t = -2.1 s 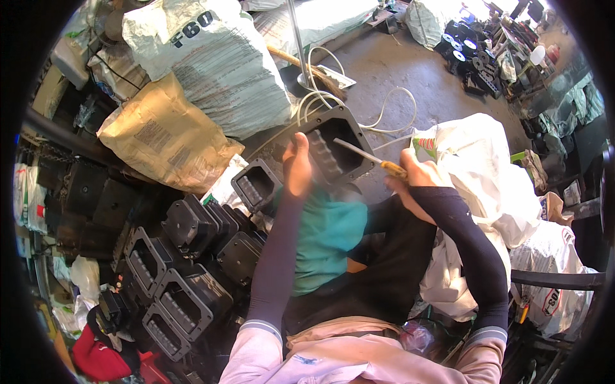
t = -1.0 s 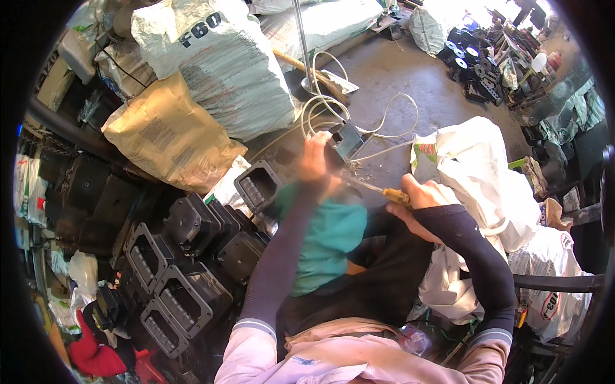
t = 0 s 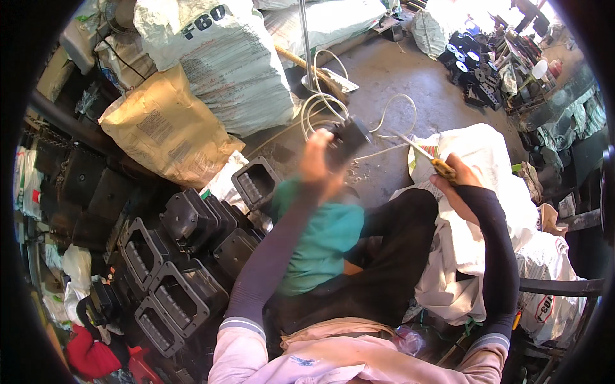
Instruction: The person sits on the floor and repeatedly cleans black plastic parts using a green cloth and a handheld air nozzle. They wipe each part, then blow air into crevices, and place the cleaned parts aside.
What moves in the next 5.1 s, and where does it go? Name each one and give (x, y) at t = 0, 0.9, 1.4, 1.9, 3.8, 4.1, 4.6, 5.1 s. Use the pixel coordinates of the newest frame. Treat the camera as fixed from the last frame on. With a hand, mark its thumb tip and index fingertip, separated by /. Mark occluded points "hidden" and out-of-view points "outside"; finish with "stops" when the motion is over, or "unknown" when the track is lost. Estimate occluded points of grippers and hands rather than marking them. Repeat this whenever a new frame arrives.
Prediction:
black plastic housing: (347, 143) (344, 154) (286, 265) (134, 376) hidden hidden hidden hidden
black plastic housing: (258, 183) (258, 183) (258, 183) (258, 183) (259, 186) (259, 178) (262, 117) (285, 104)
yellow air blow gun with hose: (443, 169) (404, 167) (389, 279) (395, 266) (384, 284) (380, 284) (379, 279) (384, 270)
left hand: (345, 159)/(330, 133) (321, 133)/(327, 136) (253, 254)/(252, 237) outside (245, 186)/(235, 192) (247, 170)/(248, 175) (263, 120)/(249, 122) (289, 96)/(273, 93)
right hand: (434, 180)/(445, 173) (400, 179)/(415, 168) (400, 293)/(392, 270) (380, 249)/(374, 235) (377, 299)/(372, 269) (381, 293)/(374, 270) (383, 282)/(376, 268) (391, 280)/(391, 256)

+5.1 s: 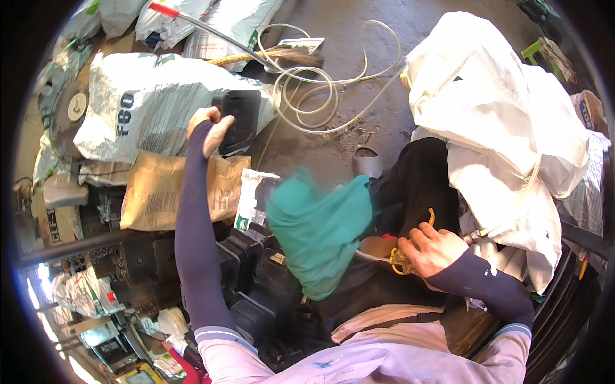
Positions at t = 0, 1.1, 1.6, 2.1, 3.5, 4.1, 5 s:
black plastic housing: (238, 121) (252, 116) (259, 113) (268, 115) (285, 106) (274, 109) (263, 116)
yellow air blow gun with hose: (401, 260) (404, 243) (328, 161) (319, 121) (299, 113) (344, 142) (313, 120)
left hand: (230, 118)/(215, 125) (258, 121)/(250, 124) (261, 126)/(270, 128) (266, 124)/(277, 127) (284, 116)/(294, 124) (270, 122)/(283, 116) (251, 136)/(273, 118)
right hand: (414, 268)/(405, 243) (418, 255)/(405, 223) (341, 177)/(346, 155) (321, 127)/(338, 112) (302, 121)/(320, 109) (347, 153)/(362, 136) (312, 132)/(331, 113)

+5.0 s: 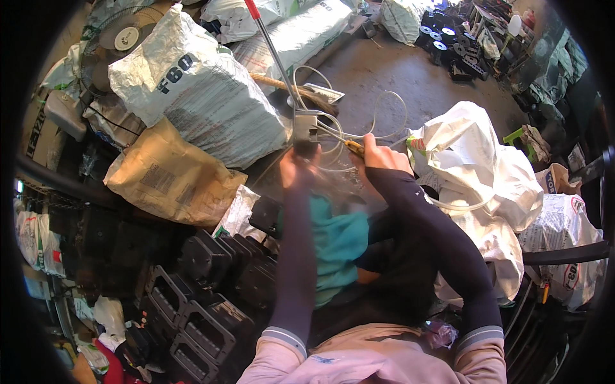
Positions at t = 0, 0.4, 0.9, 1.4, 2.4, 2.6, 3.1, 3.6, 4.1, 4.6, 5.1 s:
black plastic housing: (306, 134) (306, 130) (306, 130) (326, 130) (353, 146) (370, 173) (354, 155) (322, 155) (302, 141) (303, 141) (300, 148)
yellow air blow gun with hose: (356, 148) (356, 150) (371, 139) (363, 112) (394, 119) (387, 129) (391, 138) (393, 141) (354, 159) (331, 153) (376, 175)
left hand: (288, 147)/(305, 142) (292, 147)/(302, 141) (297, 145)/(304, 143) (319, 140)/(313, 140) (337, 168)/(336, 167) (332, 183)/(333, 172) (336, 197)/(325, 156) (310, 159)/(314, 151) (309, 147)/(286, 146) (313, 151)/(287, 145) (295, 153)/(286, 158)
right hand: (353, 156)/(369, 147) (355, 156)/(372, 150) (369, 145)/(386, 140) (360, 118)/(377, 115) (384, 124)/(389, 135) (387, 143)/(386, 149) (389, 159)/(379, 141) (385, 155)/(391, 135) (370, 167)/(371, 154) (336, 152)/(356, 139) (376, 190)/(388, 175)

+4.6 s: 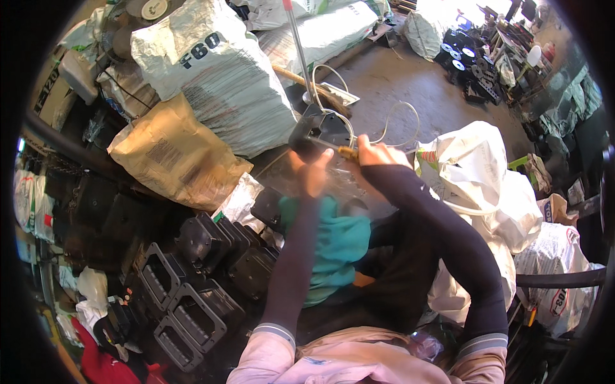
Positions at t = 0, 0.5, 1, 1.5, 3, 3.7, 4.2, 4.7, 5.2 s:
black plastic housing: (320, 136) (314, 144) (319, 139) (328, 138) (344, 142) (327, 139) (321, 144) (335, 143) (323, 141)
yellow air blow gun with hose: (348, 153) (388, 181) (380, 190) (373, 156) (394, 163) (418, 167) (372, 195) (375, 161) (387, 201)
left hand: (329, 148)/(303, 138) (309, 148)/(298, 151) (316, 146)/(306, 139) (333, 150)/(314, 135) (348, 166)/(334, 144) (318, 151)/(314, 136) (315, 147)/(307, 144) (345, 160)/(325, 143) (321, 146)/(314, 136)
right hand: (354, 152)/(375, 142) (386, 194)/(400, 182) (378, 202)/(396, 189) (369, 167)/(391, 156) (389, 174)/(406, 164) (412, 180)/(425, 168) (377, 205)/(389, 192) (374, 171)/(393, 161) (389, 213)/(403, 198)

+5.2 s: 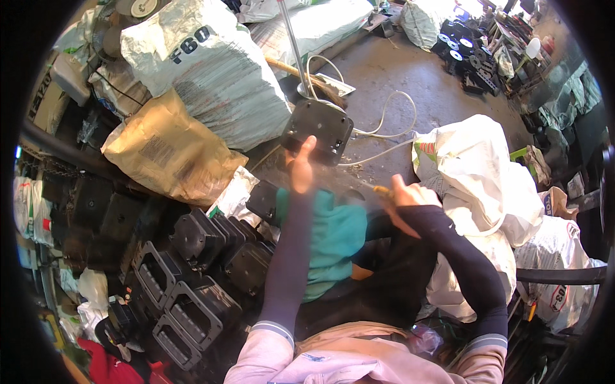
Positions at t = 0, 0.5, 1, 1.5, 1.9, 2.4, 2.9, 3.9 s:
black plastic housing: (317, 132) (318, 132) (330, 131) (335, 132) (334, 130) (330, 128) (361, 150) (327, 146)
yellow air blow gun with hose: (383, 193) (391, 176) (402, 143) (399, 155) (397, 194) (420, 169) (391, 263) (388, 263)
left hand: (315, 137)/(307, 128) (314, 143)/(304, 129) (336, 151)/(315, 127) (332, 153)/(319, 126) (318, 149)/(313, 127) (333, 151)/(314, 126) (352, 172)/(347, 149) (295, 154)/(308, 152)
right hand: (386, 206)/(400, 189) (386, 190)/(402, 175) (398, 152)/(414, 149) (393, 166)/(410, 157) (397, 206)/(413, 191) (410, 179)/(425, 172) (403, 174)/(399, 168) (392, 272)/(385, 248)

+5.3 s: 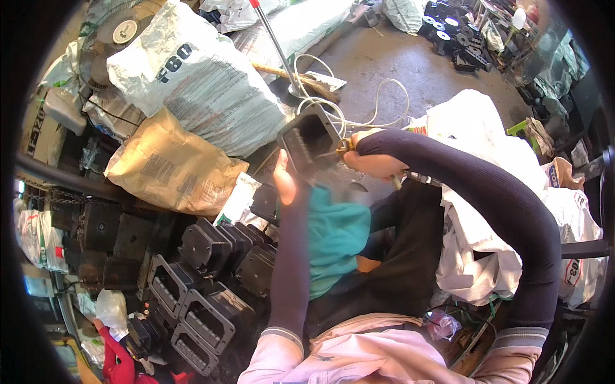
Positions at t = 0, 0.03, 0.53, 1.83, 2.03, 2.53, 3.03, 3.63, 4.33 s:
yellow air blow gun with hose: (346, 146) (347, 147) (333, 175) (348, 157) (358, 158) (328, 148) (356, 138) (330, 151) (341, 138)
left hand: (281, 151)/(294, 136) (282, 151)/(293, 136) (282, 148)/(293, 136) (300, 150)/(284, 152) (296, 146)/(286, 148) (301, 147)/(297, 151) (303, 148)/(289, 149) (306, 148)/(296, 146) (306, 147)/(294, 141)
right hand: (344, 157)/(365, 165) (347, 160)/(368, 165) (354, 184)/(354, 178) (361, 172)/(368, 155) (379, 174)/(377, 159) (343, 158)/(346, 142) (363, 156)/(371, 143) (348, 163)/(348, 147) (351, 152)/(361, 138)

